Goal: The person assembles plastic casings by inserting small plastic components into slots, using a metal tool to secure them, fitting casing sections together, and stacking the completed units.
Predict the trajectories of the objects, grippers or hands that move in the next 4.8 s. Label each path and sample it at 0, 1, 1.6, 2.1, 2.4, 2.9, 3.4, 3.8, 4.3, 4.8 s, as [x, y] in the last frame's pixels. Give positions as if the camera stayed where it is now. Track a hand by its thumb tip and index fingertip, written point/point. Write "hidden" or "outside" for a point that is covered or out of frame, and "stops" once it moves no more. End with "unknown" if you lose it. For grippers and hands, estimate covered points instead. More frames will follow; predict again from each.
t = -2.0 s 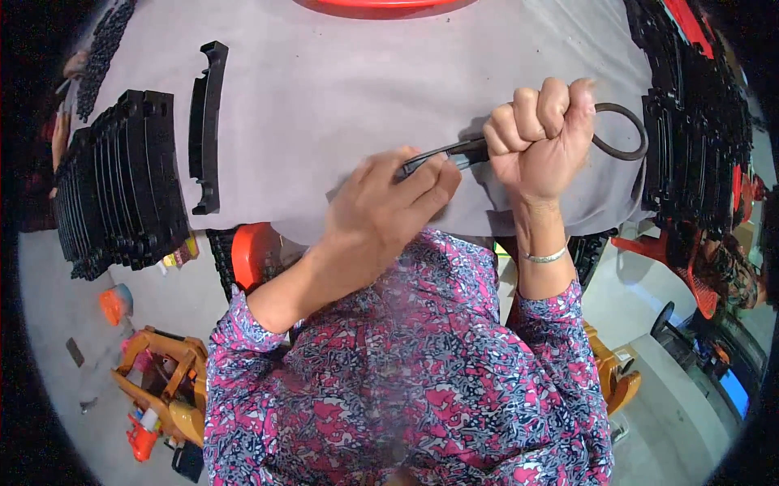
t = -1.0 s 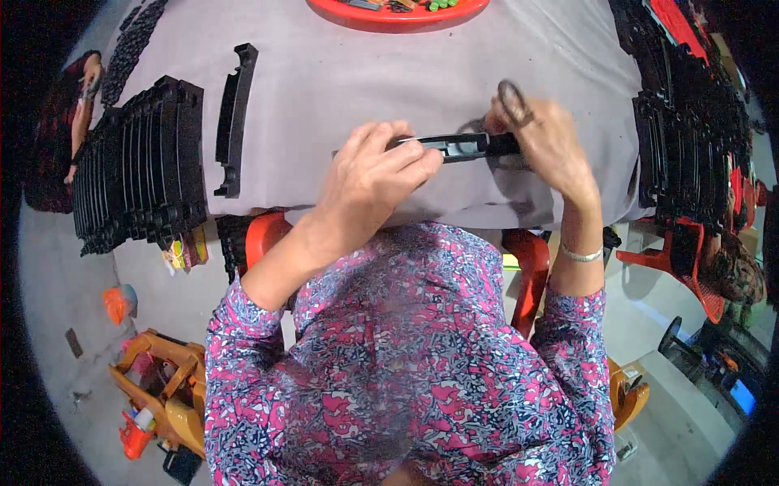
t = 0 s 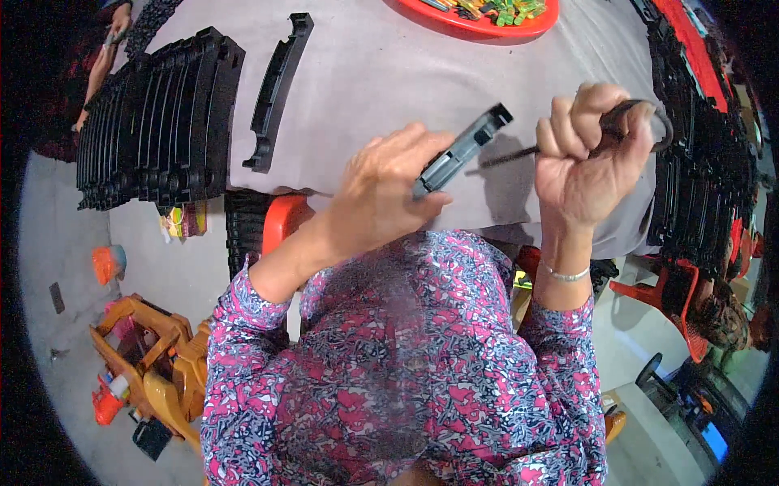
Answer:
metal rod tool with loop handle: [572, 137] [541, 121] [541, 130] [536, 129] [534, 131] [529, 121] [555, 137] [552, 150] [562, 139] [562, 139]
black plastic casing: [443, 168] [453, 162] [455, 163] [455, 161] [450, 164] [451, 163] [445, 168] [446, 167] [446, 166] [330, 91]
left hand: [441, 196]/[445, 136] [438, 214]/[463, 190] [433, 213]/[451, 194] [433, 215]/[450, 197] [433, 215]/[451, 196] [439, 207]/[452, 191] [419, 203]/[433, 183] [415, 200]/[422, 165] [421, 201]/[425, 158] [336, 132]/[311, 90]
right hand: [647, 113]/[601, 100] [602, 81]/[560, 107] [591, 83]/[561, 122] [579, 85]/[559, 123] [579, 87]/[558, 125] [580, 74]/[558, 100] [574, 92]/[562, 100] [547, 117]/[565, 114] [451, 174]/[472, 163] [377, 117]/[373, 70]

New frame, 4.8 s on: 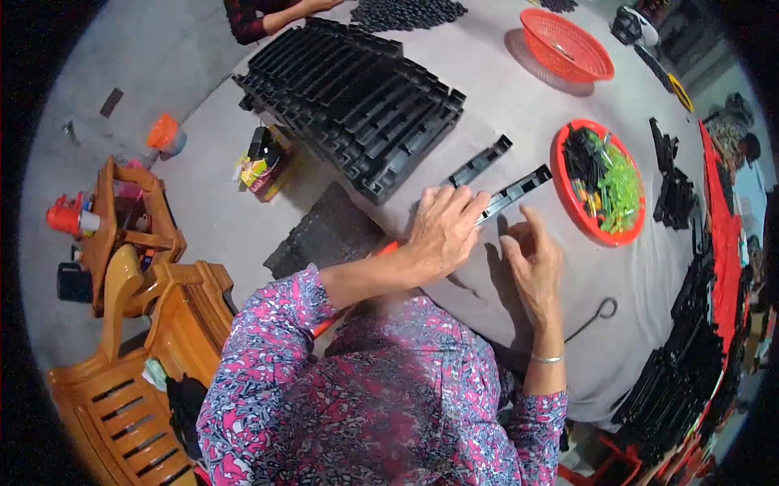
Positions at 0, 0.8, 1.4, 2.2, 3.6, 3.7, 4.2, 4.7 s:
black plastic casing: [493, 204] [474, 177] [478, 173] [469, 186] stops
black plastic casing: hidden hidden hidden hidden [542, 262] [540, 258] [538, 285] [526, 286]
left hand: [474, 230]/[486, 195] [454, 206]/[470, 178] [462, 229]/[483, 192] [475, 276]/[494, 253] [483, 262]/[504, 223] [489, 266]/[513, 228] [503, 286]/[534, 242] [498, 279]/[514, 255]
right hand: [506, 240]/[523, 210] [507, 250]/[505, 248] [553, 246]/[550, 244] [657, 200]/[679, 217] [547, 295]/[567, 276] [548, 293]/[567, 278] [547, 315]/[568, 303] [551, 311]/[562, 295]

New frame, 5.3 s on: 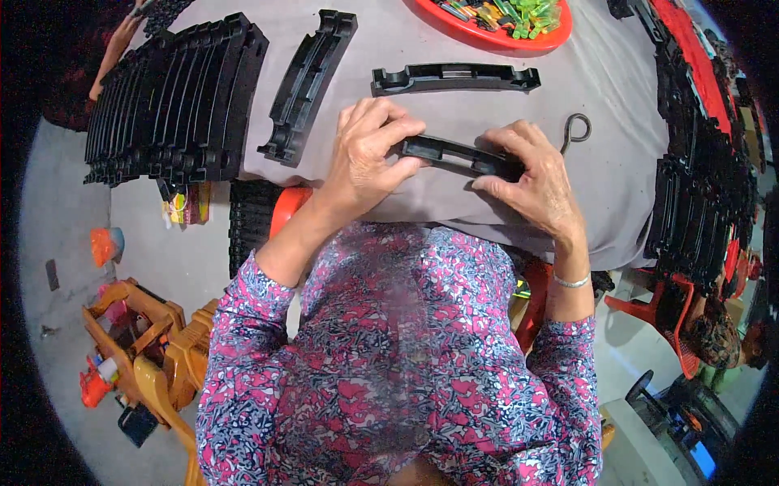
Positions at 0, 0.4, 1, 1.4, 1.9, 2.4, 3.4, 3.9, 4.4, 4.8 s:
black plastic casing: [453, 156] [462, 138] [474, 142] [476, 156] [468, 172] [465, 172] [470, 173] [469, 169] [471, 170] [460, 170]
small green plastic vial: hidden hidden hidden hidden [510, 165] [468, 174] [512, 172] [490, 159] [520, 134] [528, 157]
left hand: [421, 162]/[418, 129] [425, 147]/[427, 101] [450, 150]/[454, 118] [452, 168]/[457, 136] [443, 183]/[451, 152] [443, 186]/[454, 154] [445, 189]/[451, 153] [443, 228]/[455, 164] [458, 169]/[492, 150] [450, 189]/[456, 159]
right hand: [482, 184]/[490, 143] [495, 165]/[495, 133] [508, 20]/[507, 14] [503, 22]/[505, 18] [528, 173]/[527, 162] [487, 184]/[487, 170] [533, 174]/[535, 170] [512, 154]/[509, 152] [540, 131]/[537, 128] [546, 157]/[542, 148]

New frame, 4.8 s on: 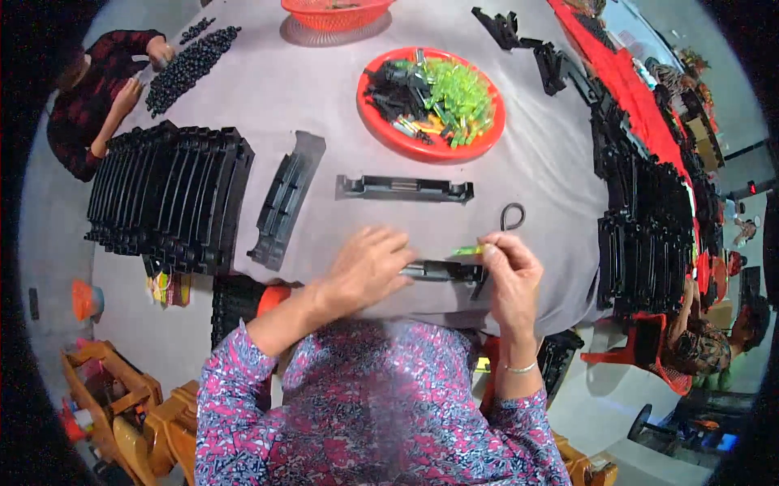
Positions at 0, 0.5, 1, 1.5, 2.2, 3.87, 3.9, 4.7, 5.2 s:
black plastic casing: [414, 269] [412, 267] [414, 260] [414, 261] [414, 260] [411, 252] [416, 252] [410, 263] [412, 268]
small green plastic vial: [469, 250] [438, 252] [439, 245] [416, 256] hidden hidden hidden [410, 259] [412, 264]
left hand: [406, 284]/[409, 259] [407, 281]/[412, 247] [403, 273]/[409, 237] [406, 272]/[413, 231] [410, 260]/[418, 244] [376, 268]/[391, 242] [381, 268]/[397, 243] [389, 271]/[404, 249] [390, 275]/[406, 253]
right hand: [484, 248]/[480, 240] [455, 251]/[453, 246] [456, 244]/[457, 238] [435, 257]/[437, 252] [426, 253]/[428, 250] [398, 277]/[396, 264] [401, 279]/[399, 265] [494, 225]/[496, 217] [504, 228]/[521, 238]

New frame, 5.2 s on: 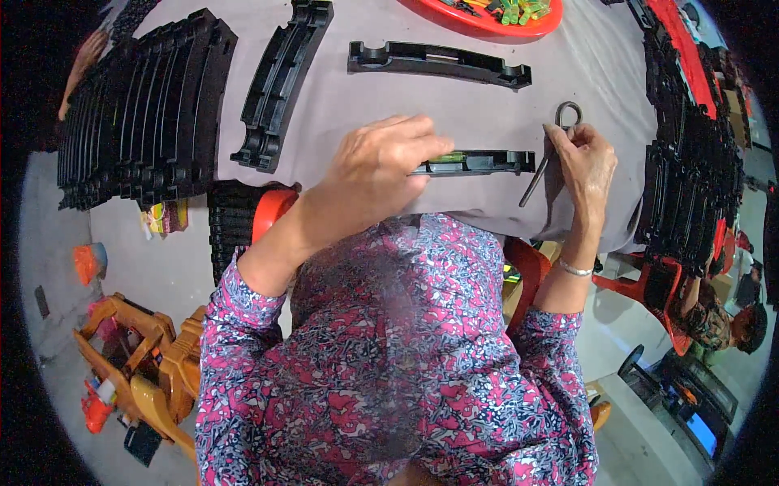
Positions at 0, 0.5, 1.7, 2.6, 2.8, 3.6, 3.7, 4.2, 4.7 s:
black plastic casing: [448, 163] [447, 163] [449, 168] [451, 168] [458, 165] [470, 172] stops
small green plastic vial: [448, 158] [449, 157] [452, 161] [453, 161] [461, 158] [474, 164] [472, 164] hidden hidden
small black plastic insert: hidden hidden hidden [508, 16] [522, 110] [479, 169] stops
left hand: [419, 171]/[441, 144] [419, 173]/[441, 147] [425, 180]/[447, 151] [427, 181]/[447, 150] [438, 178]/[458, 148] [447, 190]/[462, 153] [447, 190]/[462, 154] [448, 191]/[463, 154] [453, 193]/[464, 147]
right hand: [552, 129]/[568, 143] [558, 111]/[570, 126] [493, 7]/[485, 6] [513, 6]/outside [538, 94]/[535, 86] [502, 166]/[503, 170] stops

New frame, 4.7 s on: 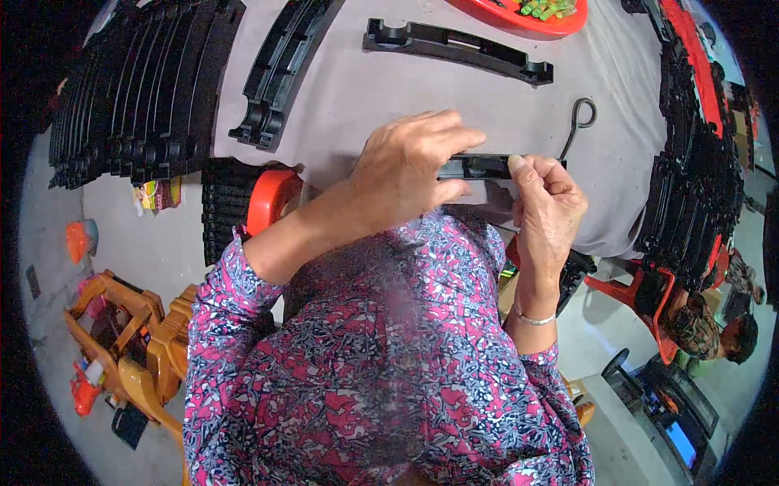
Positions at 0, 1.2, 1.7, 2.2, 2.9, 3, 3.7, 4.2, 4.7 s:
left hand: [461, 186]/[477, 139] [452, 183]/[473, 157] [445, 180]/[469, 168] [442, 176]/[472, 164] [443, 177]/[472, 161] [442, 177]/[470, 160] [441, 172]/[468, 156] [445, 173]/[459, 161] [445, 182]/[457, 164]
right hand: [516, 158]/[514, 171] [509, 158]/[511, 168] [508, 161]/[512, 161] [481, 181]/[507, 157] [483, 181]/[504, 160] [486, 183]/[509, 159] [481, 180]/[485, 163] [484, 181]/[481, 165] [481, 188]/[477, 173]

